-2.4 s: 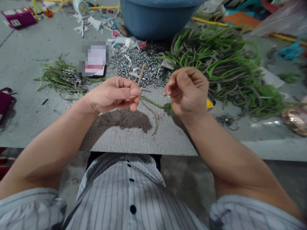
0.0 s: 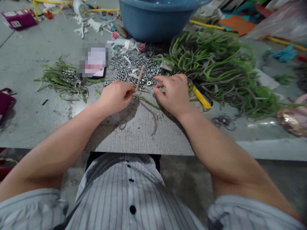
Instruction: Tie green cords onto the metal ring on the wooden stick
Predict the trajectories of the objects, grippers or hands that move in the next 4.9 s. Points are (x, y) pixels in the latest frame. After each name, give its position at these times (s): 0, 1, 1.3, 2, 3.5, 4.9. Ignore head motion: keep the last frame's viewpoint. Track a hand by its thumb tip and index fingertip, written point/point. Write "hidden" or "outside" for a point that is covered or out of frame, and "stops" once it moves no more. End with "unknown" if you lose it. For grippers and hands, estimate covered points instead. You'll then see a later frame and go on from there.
green cord: (148, 102) (148, 103) (148, 102) (138, 98) (132, 97) (133, 97)
left hand: (127, 94)/(133, 95) (132, 97)/(141, 91) (135, 98)/(139, 98) (129, 103)/(132, 106) (126, 83)/(129, 86) (127, 87)/(129, 90)
right hand: (152, 89)/(148, 82) (145, 92)/(148, 82) (143, 96)/(144, 87) (137, 102)/(134, 98) (135, 106)/(135, 105) (135, 105)/(133, 100)

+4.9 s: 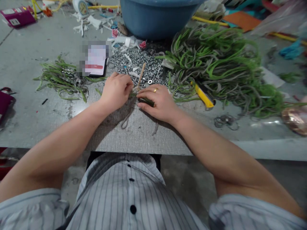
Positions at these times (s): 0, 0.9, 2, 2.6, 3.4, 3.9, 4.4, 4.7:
green cord: (134, 96) hidden (149, 102) (149, 95) (149, 95) (144, 95) stops
left hand: (128, 85)/(130, 89) (133, 91)/(136, 91) (128, 81)/(126, 86) (135, 89)/(138, 91) (139, 97)/(140, 101) (137, 97)/(140, 101) (140, 91)/(138, 100) (146, 91)/(137, 103)
right hand: (136, 104)/(133, 99) (136, 104)/(134, 100) (161, 108)/(163, 107) (158, 78)/(155, 84) (154, 83)/(148, 81) (144, 99)/(135, 95) (146, 95)/(142, 97) (144, 97)/(139, 100)

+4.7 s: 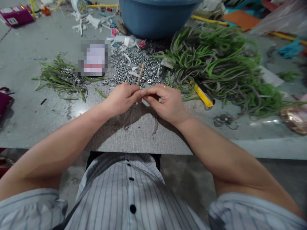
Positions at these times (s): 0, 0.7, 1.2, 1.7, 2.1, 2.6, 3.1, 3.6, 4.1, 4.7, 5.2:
green cord: (143, 94) (143, 96) (140, 100) (141, 99) (140, 98) (140, 97) (133, 97) (126, 99) (125, 99) (124, 98) (129, 93)
left hand: (145, 91)/(136, 103) (138, 99)/(135, 104) (130, 105)/(126, 109) (131, 103)/(133, 102) (130, 103)/(132, 103) (131, 102)/(133, 103) (122, 100)/(123, 103) (107, 99)/(106, 102) (106, 100)/(103, 104) (98, 92)/(99, 95) (125, 79)/(123, 83)
right hand: (143, 97)/(138, 100) (143, 101)/(140, 103) (144, 103)/(141, 106) (143, 101)/(141, 105) (141, 102)/(139, 106) (140, 104)/(136, 103) (137, 104)/(135, 102) (137, 104)/(135, 103) (136, 105)/(133, 102) (139, 99)/(135, 96) (139, 101)/(135, 98)

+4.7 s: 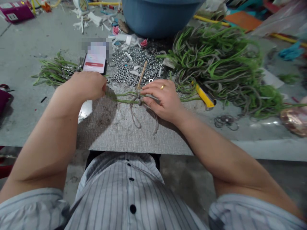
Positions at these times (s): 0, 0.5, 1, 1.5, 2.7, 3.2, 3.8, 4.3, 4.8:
green cord: (126, 97) (131, 92) (140, 96) (138, 97) (145, 100) (145, 101) (141, 97) stops
left hand: (99, 91)/(100, 94) (127, 78)/(125, 81) (135, 89)/(136, 89) (134, 86)/(137, 89) (139, 98)/(141, 103) (138, 99)/(140, 104) (130, 99)/(133, 103) (132, 100)/(135, 103) (132, 103)/(136, 102)
right hand: (141, 98)/(137, 95) (141, 101)/(137, 97) (142, 98)/(139, 99) (137, 103)/(137, 98) (145, 98)/(146, 102) (146, 101)/(147, 104) (143, 102)/(141, 104) stops

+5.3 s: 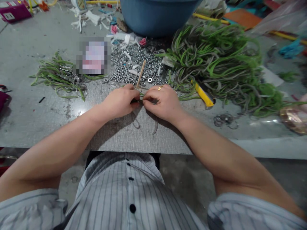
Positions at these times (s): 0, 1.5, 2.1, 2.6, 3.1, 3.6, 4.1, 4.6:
gray cord: (156, 122) (156, 122) (156, 122) (156, 122) (156, 122) (156, 122) (151, 112) (146, 111)
left hand: (134, 103)/(136, 101) (121, 101)/(122, 100) (112, 102)/(113, 107) (109, 98)/(107, 103) (127, 97)/(137, 94) (134, 105)/(137, 101) (133, 101)/(134, 102) (132, 103)/(134, 103)
right hand: (144, 101)/(141, 105) (146, 99)/(146, 101) (152, 96)/(154, 101) (162, 93)/(163, 99) (140, 102)/(136, 101) (141, 104)/(140, 101) (151, 108)/(147, 110) (158, 124)/(150, 125)

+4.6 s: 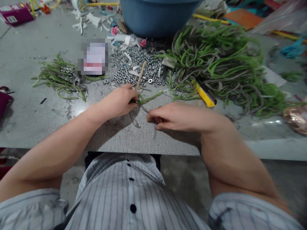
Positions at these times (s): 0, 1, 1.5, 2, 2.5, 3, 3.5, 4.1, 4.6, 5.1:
green cord: (148, 99) (138, 101) (140, 100) (141, 99) (143, 98) (142, 98) (140, 100) (143, 96) (141, 105) (141, 102)
gray cord: (146, 112) (137, 105) (136, 110) (136, 110) (137, 112) (144, 114) (142, 116) (139, 117) (141, 115) (141, 114)
left hand: (133, 104)/(135, 103) (132, 104)/(135, 104) (133, 104)/(135, 105) (132, 103)/(136, 103) (133, 103)/(136, 103) (134, 103)/(136, 102) (128, 100)/(136, 97) (130, 98)/(136, 101) (140, 99)/(139, 102) (138, 99)/(138, 103)
right hand: (158, 125)/(150, 125) (138, 100)/(136, 103) (137, 105)/(136, 105) (139, 101)/(138, 105) (138, 107)/(138, 91) (144, 125)/(140, 85) (147, 117)/(137, 96) (136, 115)/(134, 120) (142, 99)/(139, 97) (142, 96)/(141, 93)

